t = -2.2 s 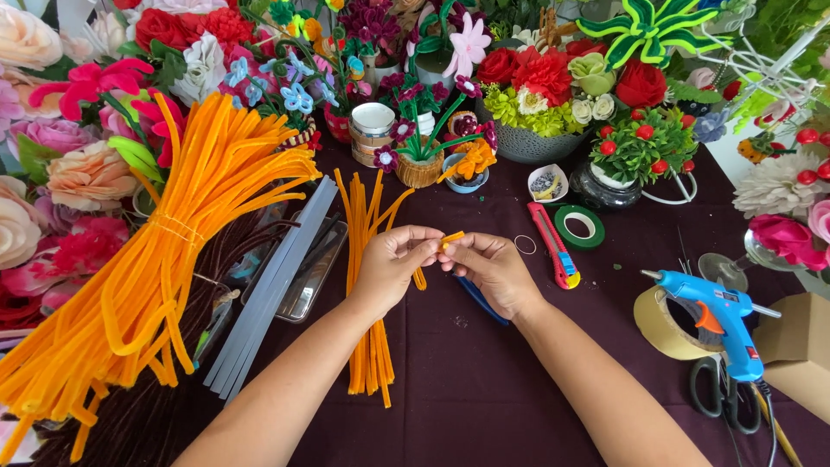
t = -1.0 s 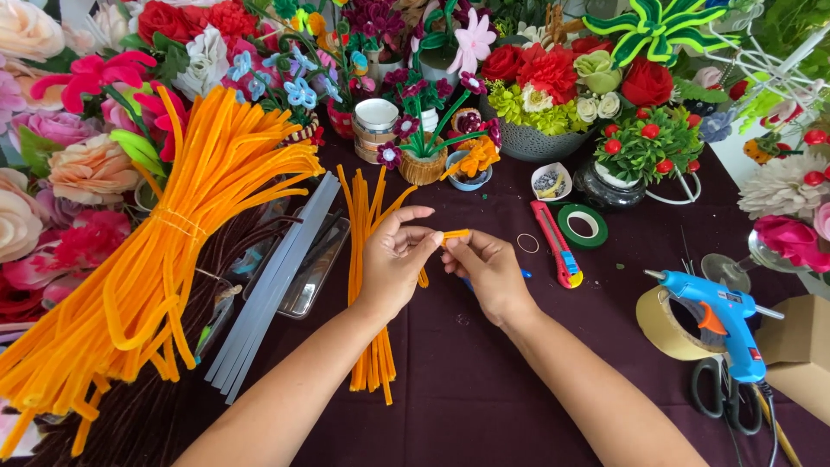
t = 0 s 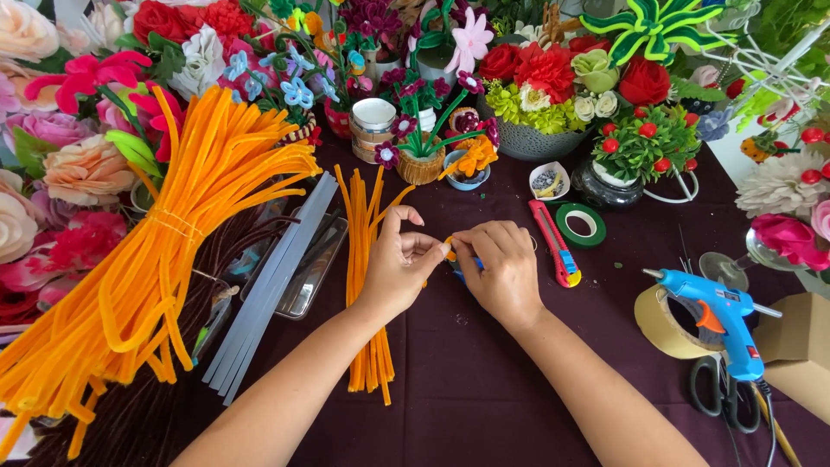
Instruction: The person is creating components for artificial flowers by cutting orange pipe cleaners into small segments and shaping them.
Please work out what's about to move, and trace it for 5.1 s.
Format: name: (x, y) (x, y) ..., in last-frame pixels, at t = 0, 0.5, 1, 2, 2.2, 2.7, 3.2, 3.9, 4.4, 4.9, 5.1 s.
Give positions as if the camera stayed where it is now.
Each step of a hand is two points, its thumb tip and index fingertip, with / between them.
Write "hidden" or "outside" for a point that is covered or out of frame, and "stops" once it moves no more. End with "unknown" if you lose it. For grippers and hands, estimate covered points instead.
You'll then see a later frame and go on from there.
short orange pipe cleaner piece, folded into a petal: (450, 249) (449, 246) (447, 294) (444, 283) (447, 277) (447, 278) (445, 273) (446, 270) (447, 259) (452, 248) (448, 241)
left hand: (445, 249)/(426, 225) (442, 246)/(421, 217) (437, 285)/(439, 248) (440, 276)/(444, 240) (438, 273)/(443, 240) (441, 270)/(443, 239) (437, 265)/(435, 235) (440, 267)/(434, 228) (438, 260)/(432, 224) (449, 247)/(420, 217) (439, 236)/(410, 213)
right hand: (456, 238)/(457, 238) (464, 234)/(460, 240) (457, 290)/(441, 292) (450, 281)/(448, 280) (454, 277)/(451, 276) (453, 275)/(452, 273) (451, 273)/(449, 269) (449, 269)/(448, 264) (454, 253)/(449, 253) (458, 243)/(452, 250) (457, 236)/(448, 239)

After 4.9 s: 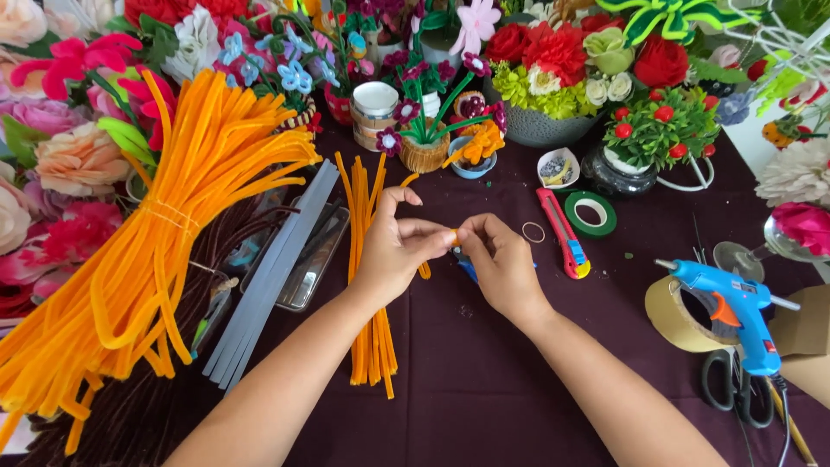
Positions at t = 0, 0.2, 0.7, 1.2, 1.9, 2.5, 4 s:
left hand: (453, 237)/(424, 205) (444, 225)/(413, 201) (450, 237)/(422, 206) (445, 222)/(452, 207) (451, 235)/(456, 241) (452, 239)/(454, 245) (447, 242)/(452, 212)

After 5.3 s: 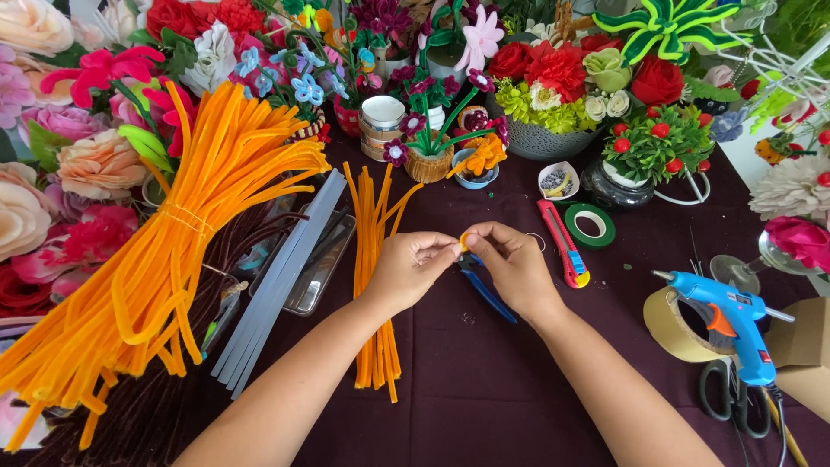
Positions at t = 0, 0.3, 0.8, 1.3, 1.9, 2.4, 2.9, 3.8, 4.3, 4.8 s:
short orange pipe cleaner piece, folded into a petal: (464, 240) (464, 239) (460, 240) (461, 239) (457, 233) (454, 244) (451, 244) (477, 225) (481, 233) (485, 239)
left hand: (456, 249)/(466, 243) (460, 251)/(468, 246) (458, 248)/(463, 246) (458, 246)/(463, 244) (455, 241)/(463, 241) (455, 252)/(460, 236) (453, 251)/(458, 234) (449, 241)/(448, 210) (415, 225)/(415, 201) (427, 230)/(430, 213)
right hand: (463, 235)/(457, 236) (463, 236)/(457, 238) (466, 237)/(463, 242) (468, 238)/(462, 239) (463, 234)/(456, 231) (462, 245)/(457, 246) (461, 252)/(455, 252) (489, 226)/(481, 225) (465, 248)/(464, 244) (498, 240)/(498, 228)

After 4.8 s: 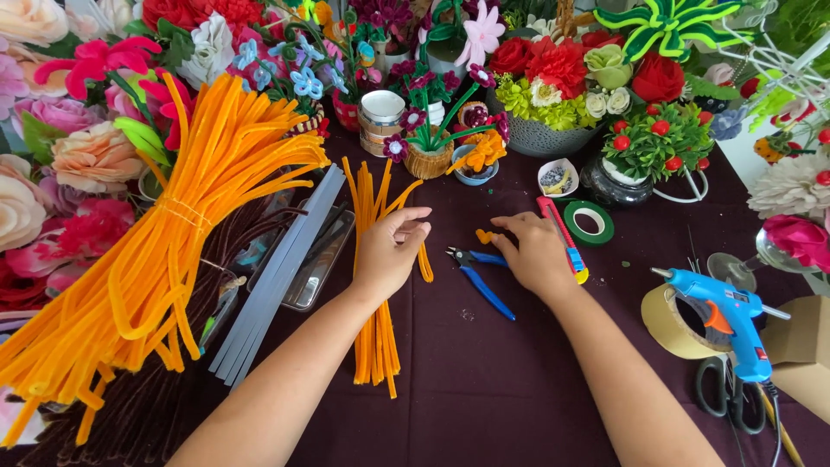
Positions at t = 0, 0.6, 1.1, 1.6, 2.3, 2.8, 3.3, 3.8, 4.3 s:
short orange pipe cleaner piece, folded into a petal: (484, 236) (462, 235) (452, 234) (453, 233) (454, 236) (454, 238) (477, 238) (487, 240) (487, 240)
small orange pipe cleaner heart: hidden hidden (457, 260) (450, 291) stops
short orange pipe cleaner segment: (425, 262) (425, 262) (425, 262) (425, 262) (425, 262) (425, 262) (425, 262) (418, 263) (441, 224)
left hand: (426, 226)/(429, 209) (451, 241)/(455, 224) (454, 245)/(456, 230) (453, 244)/(454, 228) (451, 250)/(465, 241) (453, 244)/(458, 228) (426, 227)/(435, 207) (408, 224)/(416, 208) (449, 230)/(447, 222)
right hand: (497, 237)/(497, 225) (471, 240)/(471, 235) (456, 246)/(456, 239) (461, 248)/(461, 244) (464, 253)/(462, 250) (464, 244)/(458, 246) (485, 235)/(479, 236) (429, 272)/(433, 267) (450, 246)/(443, 249)

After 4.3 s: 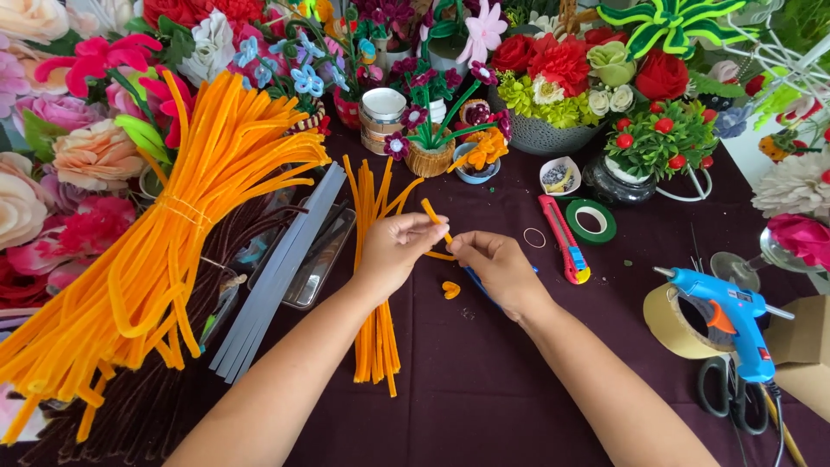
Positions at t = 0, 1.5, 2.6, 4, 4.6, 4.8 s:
short orange pipe cleaner segment: (438, 223) (447, 240) (452, 233) (445, 236) (456, 234) (463, 234)
left hand: (448, 228)/(446, 220) (446, 233)/(450, 216) (453, 238)/(456, 220) (444, 223)/(446, 216) (457, 244)/(461, 231) (457, 249)/(460, 231)
right hand: (449, 245)/(443, 248) (451, 245)/(447, 240) (445, 241)/(444, 246) (448, 240)/(436, 252) (451, 237)/(451, 228) (466, 229)/(462, 225)

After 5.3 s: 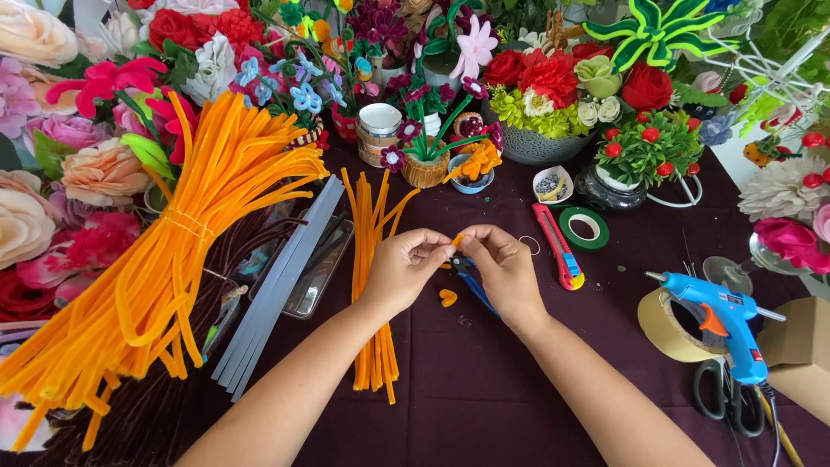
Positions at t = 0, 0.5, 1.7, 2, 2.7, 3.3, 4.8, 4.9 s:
short orange pipe cleaner segment: (458, 240) (436, 236) (447, 236) (452, 238) (458, 236) (463, 238) (457, 228) (458, 228)
left hand: (450, 250)/(453, 241) (434, 231)/(437, 230) (440, 236)/(444, 229) (446, 242)/(450, 236) (448, 241)/(453, 230) stops
right hand: (460, 238)/(455, 237) (451, 254)/(446, 248) (449, 251)/(444, 239) (449, 254)/(440, 248) (453, 251)/(450, 251) (451, 249)/(453, 249) (461, 239)/(458, 243) (459, 241)/(456, 244)

